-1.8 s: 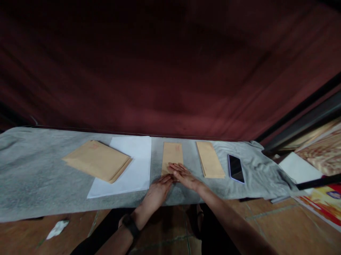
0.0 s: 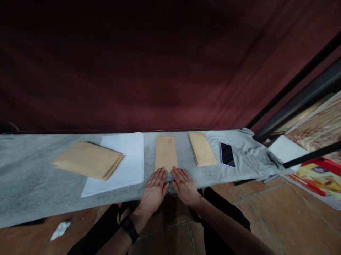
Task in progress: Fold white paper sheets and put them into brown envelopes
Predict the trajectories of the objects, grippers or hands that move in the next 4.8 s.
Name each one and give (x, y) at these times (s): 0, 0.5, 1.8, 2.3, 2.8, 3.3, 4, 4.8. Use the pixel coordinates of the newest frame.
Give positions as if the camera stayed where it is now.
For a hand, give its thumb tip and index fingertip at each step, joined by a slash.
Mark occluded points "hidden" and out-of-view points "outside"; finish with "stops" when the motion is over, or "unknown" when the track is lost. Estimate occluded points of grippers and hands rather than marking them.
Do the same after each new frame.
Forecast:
left hand: (167, 184)/(168, 173) (159, 173)/(160, 168) (167, 171)/(161, 169) (168, 166)/(169, 160) (174, 150)/(176, 144) (177, 173)/(181, 162) (186, 193)/(182, 176) (183, 192)/(182, 175)
right hand: (174, 183)/(171, 172) (170, 176)/(169, 168) (179, 164)/(175, 174) (168, 186)/(168, 169) (178, 171)/(172, 168) (184, 165)/(181, 165) (171, 171)/(165, 165) (169, 161)/(166, 152)

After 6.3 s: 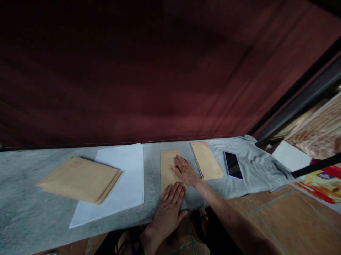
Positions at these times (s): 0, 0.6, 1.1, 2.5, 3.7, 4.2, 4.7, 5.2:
brown paper envelope: (172, 171) (172, 171) (172, 172) (174, 170) (173, 171) (173, 166) (178, 165) (175, 169)
left hand: (186, 209)/(187, 190) (184, 214)/(189, 191) (187, 216)/(190, 191) (181, 185)/(184, 177) (177, 197)/(182, 186) (177, 184)/(180, 181) (177, 182)/(172, 184) (173, 191)/(175, 197)
right hand: (175, 168)/(175, 159) (172, 164)/(173, 155) (172, 168)/(171, 158) (180, 218)/(176, 195) (192, 191)/(187, 188) (190, 178)/(186, 179) (184, 180)/(181, 181) (184, 183)/(184, 179)

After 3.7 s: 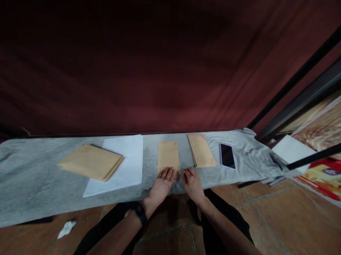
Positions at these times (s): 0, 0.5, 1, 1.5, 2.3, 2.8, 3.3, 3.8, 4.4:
left hand: (170, 181)/(176, 172) (170, 169)/(173, 167) (169, 166)/(166, 168) (166, 174)/(168, 180) (176, 190)/(176, 173) (170, 181)/(173, 170) (176, 149)/(177, 142) (176, 162)/(179, 154) (172, 190)/(170, 172)
right hand: (185, 176)/(180, 174) (183, 165)/(179, 166) (176, 165)/(175, 166) (178, 169)/(178, 166) (179, 173)/(178, 167) (172, 187)/(172, 173) (172, 188)/(172, 171) (172, 187)/(172, 173) (177, 186)/(177, 172)

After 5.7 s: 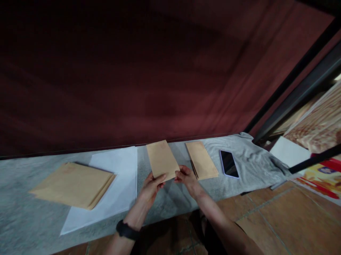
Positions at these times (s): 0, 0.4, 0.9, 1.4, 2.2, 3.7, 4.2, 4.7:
brown paper envelope: (163, 161) (166, 151) (169, 156) (167, 160) (166, 165) (167, 166) (167, 167) (166, 163)
left hand: (166, 174)/(162, 171) (172, 169)/(170, 166) (172, 172)/(170, 172) (168, 176)/(166, 176) (167, 182)/(158, 180) (175, 171)/(177, 162) (176, 189)/(177, 180) (171, 183)/(174, 172)
right hand: (176, 170)/(176, 168) (173, 174)/(171, 162) (177, 168)/(175, 171) (181, 167)/(181, 170) (169, 180)/(167, 168) (180, 179)/(176, 173) (181, 175)/(179, 176) (179, 169)/(177, 171)

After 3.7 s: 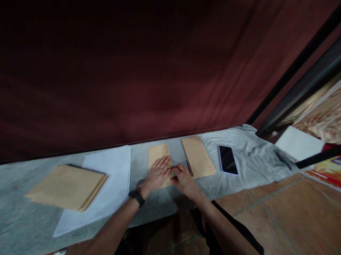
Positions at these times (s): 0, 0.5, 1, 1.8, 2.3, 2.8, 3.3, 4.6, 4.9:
brown paper envelope: (160, 165) (160, 166) (158, 162) (158, 164) (159, 165) (160, 167) (160, 167) (167, 155) (162, 165)
left hand: (169, 170)/(172, 160) (170, 189)/(171, 179) (164, 183)/(167, 171) (154, 176)/(151, 174) (158, 181)/(154, 182) unknown
right hand: (174, 179)/(170, 172) (175, 174)/(174, 175) (171, 169)/(169, 171) (164, 182)/(164, 176) (156, 191)/(152, 178) (162, 167)/(159, 157) (155, 157)/(152, 148) (175, 168)/(172, 170) (174, 179)/(175, 176)

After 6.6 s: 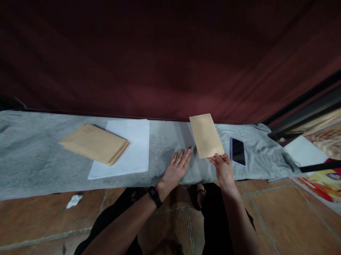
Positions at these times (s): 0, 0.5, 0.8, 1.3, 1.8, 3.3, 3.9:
brown paper envelope: (206, 136) (213, 141) stops
left hand: (182, 167)/(191, 156) (177, 164)/(185, 157) (179, 163)/(183, 159) (180, 163)/(183, 159) (180, 164)/(184, 159) (195, 159)/(196, 148) (146, 161)/(138, 153)
right hand: (214, 154)/(219, 157) (221, 155)/(225, 159) (219, 155)/(223, 160) (220, 156)/(222, 160) (220, 156)/(220, 160) (204, 149)/(205, 141) (175, 160)/(172, 152)

